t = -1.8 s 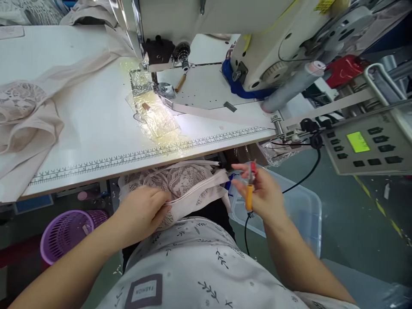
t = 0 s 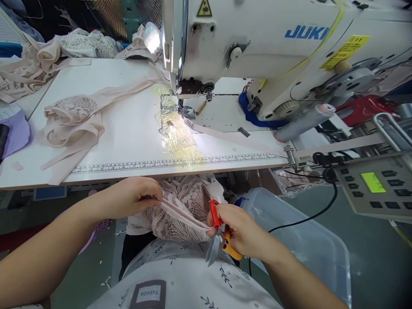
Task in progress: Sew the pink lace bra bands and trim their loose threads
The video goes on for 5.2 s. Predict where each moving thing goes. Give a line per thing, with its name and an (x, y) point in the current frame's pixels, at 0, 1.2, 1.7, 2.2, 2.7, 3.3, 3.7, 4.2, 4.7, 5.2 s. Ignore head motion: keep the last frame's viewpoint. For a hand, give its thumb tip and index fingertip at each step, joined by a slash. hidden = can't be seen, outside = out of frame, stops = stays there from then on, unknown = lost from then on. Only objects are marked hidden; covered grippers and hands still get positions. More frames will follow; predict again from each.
scissors with red and yellow handles: (219, 233) (220, 209) (217, 205) (218, 189) (223, 137) (228, 139) stops
pink lace bra: (180, 216) (173, 214) (188, 212) (195, 208) (186, 205) (174, 201) (174, 204) (175, 211) (174, 211) (179, 204)
left hand: (158, 200)/(160, 207) (167, 183)/(169, 188) (188, 200)/(193, 206) (195, 199)/(195, 203) (166, 181)/(161, 181) (165, 177)/(159, 175) (163, 179)/(156, 176) (163, 186)/(157, 182) (163, 185)/(163, 194) (168, 191)/(163, 189)
right hand: (215, 229)/(213, 231) (194, 212)/(211, 209) (193, 208)/(210, 203) (193, 196)/(205, 191) (228, 144)/(231, 140) (187, 207)/(192, 203) (186, 215)/(193, 211) (187, 220)/(196, 217) (191, 215)/(201, 219) (196, 214)/(201, 214)

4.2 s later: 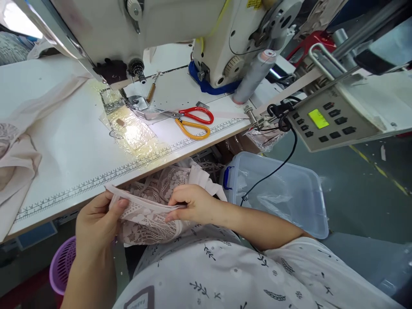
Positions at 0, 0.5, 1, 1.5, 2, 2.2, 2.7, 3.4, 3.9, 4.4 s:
pink lace bra: (148, 219) (147, 218) (149, 210) (147, 213) (151, 214) (154, 213) (154, 215) (156, 214) (156, 215) (162, 219)
left hand: (128, 198)/(122, 195) (126, 197)/(131, 206) (132, 203)/(126, 203) (128, 202)/(121, 201) (130, 198)/(127, 200) (132, 198)/(123, 196) (123, 201)/(125, 187) (131, 198)/(136, 199) (132, 199)/(128, 198) (135, 201)/(124, 180)
right hand: (163, 222)/(173, 215) (166, 215)/(179, 215) (169, 213)/(177, 209) (173, 212)/(174, 211) (177, 206)/(180, 211) (179, 208)/(182, 213) (182, 213)/(183, 217) (185, 216)/(186, 220) (183, 217)/(185, 219) (185, 216)/(191, 213)

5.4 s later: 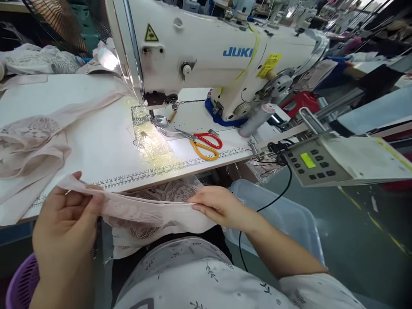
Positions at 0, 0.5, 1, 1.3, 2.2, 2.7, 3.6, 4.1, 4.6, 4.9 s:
pink lace bra: (147, 216) (167, 209) (117, 180) (109, 175) (108, 166) (108, 168) (138, 209) (150, 226) (164, 241) (161, 244)
right hand: (196, 207)/(188, 207) (209, 185)/(208, 183) (190, 158)/(191, 162) (128, 136)/(128, 135) (108, 126)/(116, 125) (109, 122)/(118, 123) (152, 196)/(145, 193) (178, 225)/(170, 227) (192, 250)/(196, 257) (194, 251)/(196, 258)

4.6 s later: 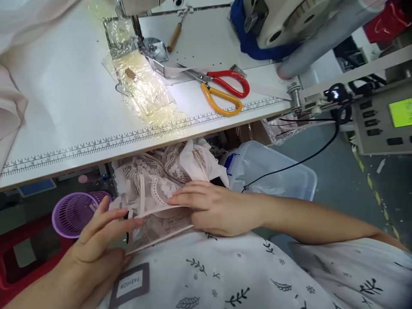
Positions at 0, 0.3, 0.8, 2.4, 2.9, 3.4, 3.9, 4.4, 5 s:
pink lace bra: (164, 213) (161, 214) (159, 194) (163, 199) (159, 202) (165, 207) (166, 218) (154, 251) (119, 205)
left hand: (123, 250)/(128, 261) (126, 258)/(135, 263) (129, 214)/(138, 221) (114, 218)/(130, 208) (123, 213)/(137, 203) (133, 218)/(142, 207) (122, 226)/(135, 219) (90, 263)/outside (31, 156)/(30, 173)
right hand: (195, 222)/(200, 226) (197, 222)/(200, 226) (186, 201)/(187, 201) (197, 205)/(189, 202) (200, 210)/(192, 211) (203, 218)/(196, 222) (211, 214)/(202, 222) (209, 229)/(200, 231) (146, 167)/(158, 164)

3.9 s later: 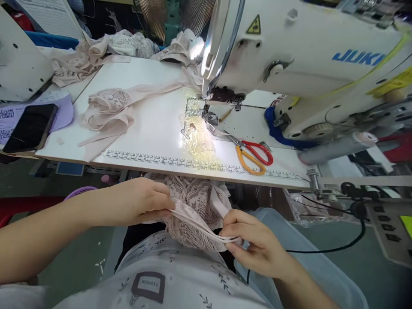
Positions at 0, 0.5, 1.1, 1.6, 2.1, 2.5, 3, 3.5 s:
pink lace bra: (194, 225) (190, 237) (174, 197) (176, 167) (160, 164) (172, 183) (177, 202) (163, 179)
left hand: (169, 213)/(173, 214) (161, 219)/(146, 233) (153, 152)/(145, 159) (158, 124)/(150, 132) (170, 129)/(158, 140) (156, 161)/(167, 145) (172, 164)/(175, 173) (151, 144)/(144, 141)
right hand: (228, 241)/(220, 243) (228, 247)/(220, 246) (198, 181)/(202, 183) (200, 157)/(199, 157) (162, 143)/(169, 145) (175, 160)/(184, 164) (180, 169)/(185, 173) (165, 189)/(175, 166)

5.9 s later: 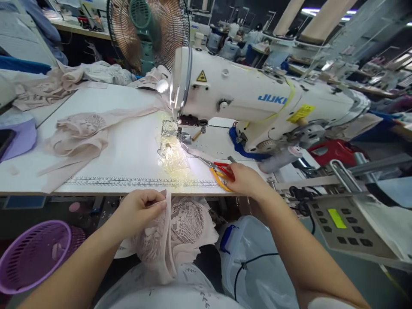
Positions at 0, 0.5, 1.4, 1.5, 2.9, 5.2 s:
scissors with red and yellow handles: (218, 172) (195, 206) (198, 237) (195, 236) (176, 261) (217, 223)
pink lace bra: (161, 240) (164, 250) (159, 250) (157, 252) (146, 236) (168, 228)
pink lace bra: (79, 135) (79, 135) (79, 135) (79, 135) (79, 135) (103, 169)
left hand: (168, 205)/(162, 214) (172, 215)/(166, 227) (163, 214)/(148, 221) (165, 215)/(148, 220) (144, 208)/(139, 216) (103, 216)/(100, 214)
right hand: (230, 180)/(228, 175) (175, 221)/(183, 211) (196, 264)/(202, 239) (193, 267)/(199, 239) (166, 268)/(181, 259) (216, 225)/(216, 222)

